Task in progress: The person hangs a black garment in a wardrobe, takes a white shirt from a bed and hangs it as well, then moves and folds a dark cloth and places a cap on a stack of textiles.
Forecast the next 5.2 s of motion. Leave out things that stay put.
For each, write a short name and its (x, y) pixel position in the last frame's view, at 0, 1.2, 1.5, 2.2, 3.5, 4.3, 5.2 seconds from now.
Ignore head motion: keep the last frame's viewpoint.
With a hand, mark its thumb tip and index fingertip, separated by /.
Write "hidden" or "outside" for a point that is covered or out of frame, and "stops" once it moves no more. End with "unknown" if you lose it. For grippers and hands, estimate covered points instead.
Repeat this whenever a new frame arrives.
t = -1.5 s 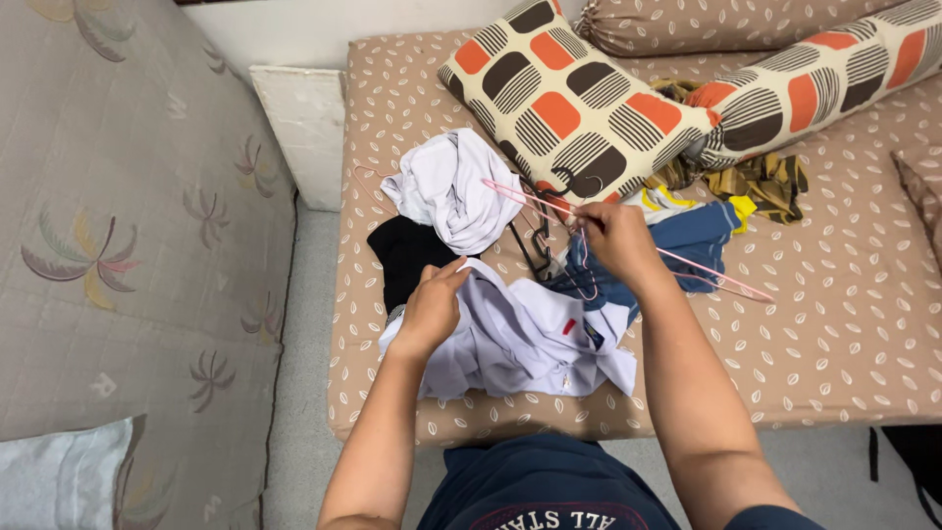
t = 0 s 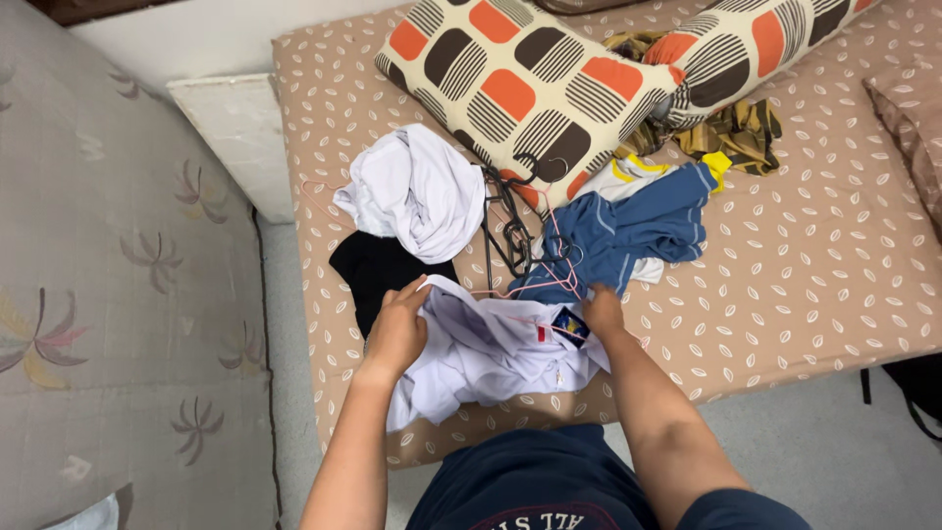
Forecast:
white collared shirt with badges: (486, 350) (489, 360) (493, 362) (496, 370) (508, 348) (495, 323) (427, 327)
pink hanger with metal hook: (537, 291) (577, 299) (530, 297) (520, 294) (476, 301) (442, 271) (370, 275)
left hand: (412, 320)/(429, 286) (409, 305)/(435, 272) (441, 305)/(466, 274) (456, 300)/(466, 289) (398, 320)/(410, 298) (358, 280)/(377, 246) (288, 296)/(288, 269)
right hand: (584, 296)/(589, 281) (638, 302)/(629, 291) (582, 304)/(574, 294) (560, 315)/(560, 296) (641, 210)/(634, 202) (697, 135)/(686, 121) (623, 212)/(616, 179)

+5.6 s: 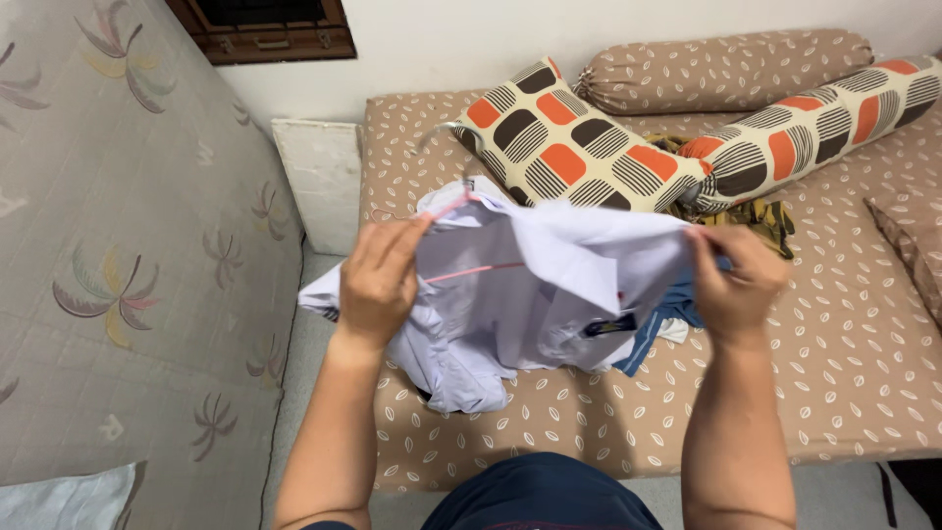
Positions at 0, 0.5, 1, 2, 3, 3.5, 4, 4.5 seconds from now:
white collared shirt with badges: (500, 294) (508, 299) (505, 305) (541, 290) (646, 280) (831, 404) outside outside
pink hanger with metal hook: (474, 236) (492, 232) (507, 238) (539, 205) (735, 214) outside outside outside
left hand: (408, 246)/(425, 213) (420, 244)/(435, 216) (441, 257)/(461, 227) (495, 198)/(490, 179) (525, 211)/(477, 169) (802, 300)/(855, 265) outside outside
right hand: (692, 230)/(699, 228) (652, 279)/(690, 259) (580, 257)/(594, 263) (597, 212)/(592, 189) (800, 224)/(825, 209) outside outside outside

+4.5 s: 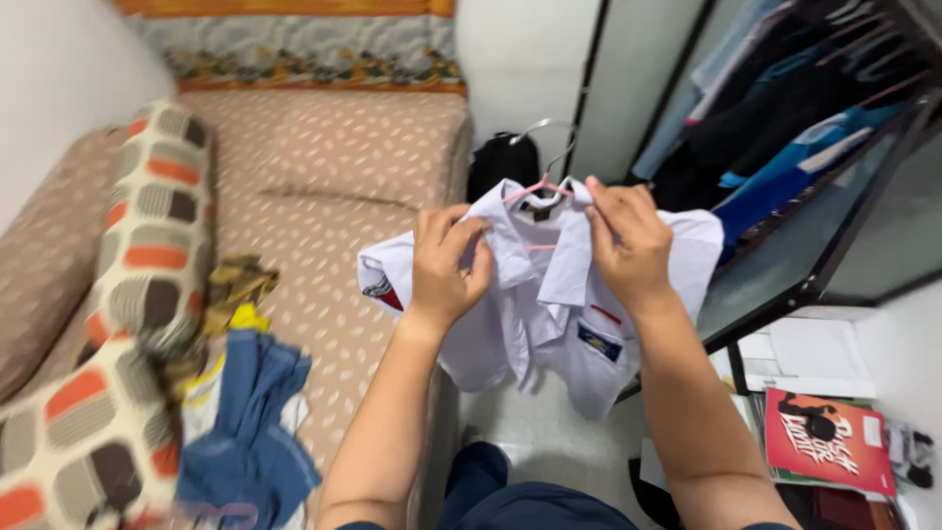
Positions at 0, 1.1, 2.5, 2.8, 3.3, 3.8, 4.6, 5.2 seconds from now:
white collared shirt with badges: (545, 287) (716, 134) (824, 123) (817, 134) (787, 175) (829, 162) (887, 201) outside
pink hanger with metal hook: (542, 211) (747, 85) (841, 150) (829, 166) (797, 223) (851, 197) (938, 261) outside
left hand: (480, 241)/(482, 225) (709, 71)/(722, 61) (830, 120)/(844, 121) (839, 122)/(851, 126) (835, 129)/(875, 115) (835, 133)/(871, 119) (882, 149)/(917, 133) outside
right hand: (590, 206)/(593, 178) (779, 105)/(790, 79) (858, 198)/(880, 192) (805, 228)/(811, 232) (762, 246)/(770, 251) (787, 222)/(799, 226) (863, 280)/(880, 290) (939, 296)/outside

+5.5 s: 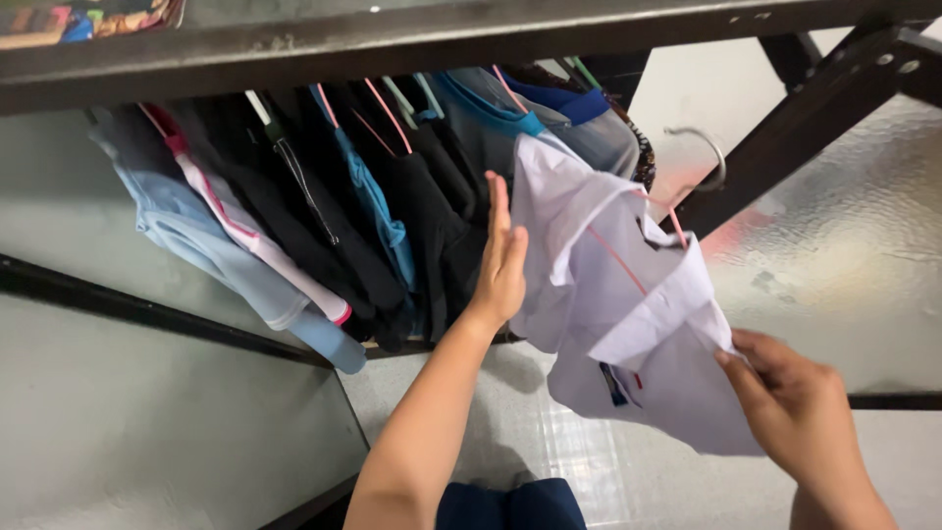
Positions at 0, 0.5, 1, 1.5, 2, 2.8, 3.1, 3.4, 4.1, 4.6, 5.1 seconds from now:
white collared shirt with badges: (626, 302) (571, 229) (519, 184) (506, 197) (506, 246) (488, 315) (488, 315) (488, 315) (488, 315) (488, 315) hidden
pink hanger with metal hook: (648, 247) (563, 108) hidden hidden hidden hidden hidden hidden hidden hidden hidden
left hand: (520, 231)/(498, 180) (501, 247)/(478, 184) (484, 253)/(464, 183) (476, 263)/(467, 204) (478, 306)/(472, 257) (326, 440)/(327, 363) outside/(316, 451) outside/(324, 455) outside/(412, 456) outside outside
right hand: (727, 360)/(728, 344) (635, 217)/(644, 200) (538, 107)/(548, 94) (515, 136)/(516, 136) (512, 190)/(521, 168) (684, 383)/(650, 313) (727, 505)/(683, 396) outside/(713, 408) outside outside unknown

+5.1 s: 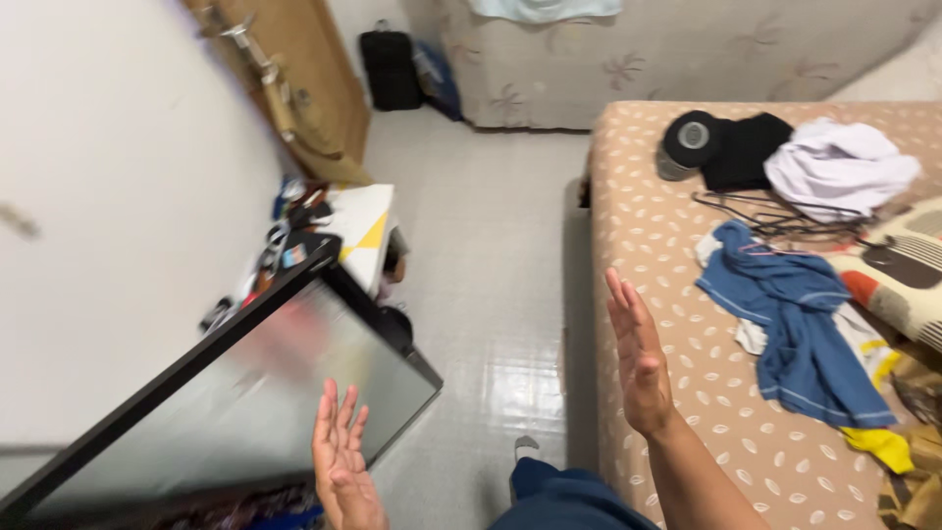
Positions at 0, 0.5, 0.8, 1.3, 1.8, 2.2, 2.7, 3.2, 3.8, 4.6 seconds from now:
black cap with white embroidery: (689, 143) (689, 143) (689, 143) (689, 143) (689, 143) (689, 143) (689, 143) (689, 143) (689, 143) (680, 172)
left hand: (331, 474)/(321, 393) (472, 309)/(450, 266) (508, 233)/(498, 200) (508, 95)/(509, 81) (567, 4)/outside outside outside (694, 30)/(705, 35) (683, 111)/(689, 117) (680, 137)/(691, 144)
right hand: (653, 359)/(625, 280) (763, 302)/(736, 246) (796, 299)/(780, 256) (749, 171)/(755, 151) (738, 66)/(758, 62) (758, 35)/(777, 36) (776, 51)/(793, 61) (758, 78)/(772, 95) (729, 158)/(730, 177) (705, 196)/(699, 204)

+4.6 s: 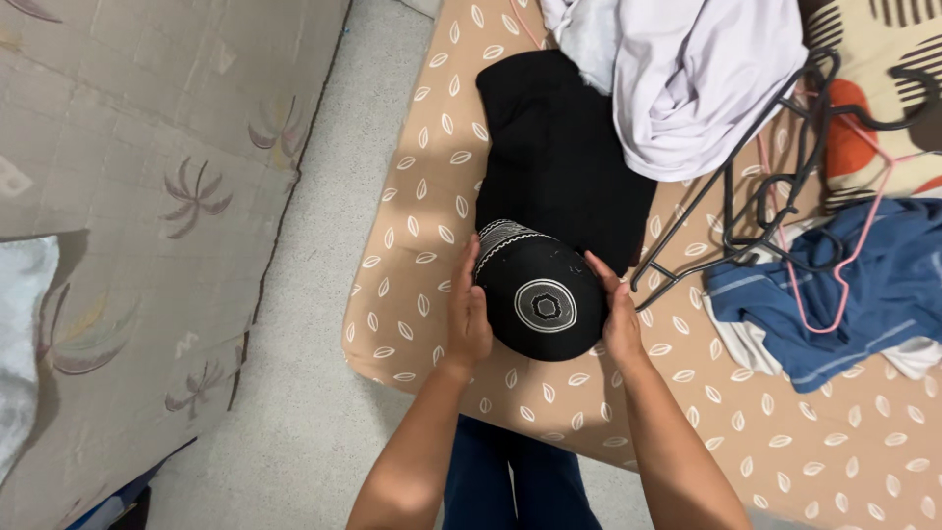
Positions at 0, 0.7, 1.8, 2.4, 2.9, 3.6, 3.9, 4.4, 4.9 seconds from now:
black cap with white embroidery: (540, 294) (542, 306) outside outside hidden hidden hidden hidden hidden
left hand: (476, 288)/(475, 242) (451, 302)/(460, 243) unknown
right hand: (628, 283)/(589, 255) (665, 276)/(592, 245) unknown

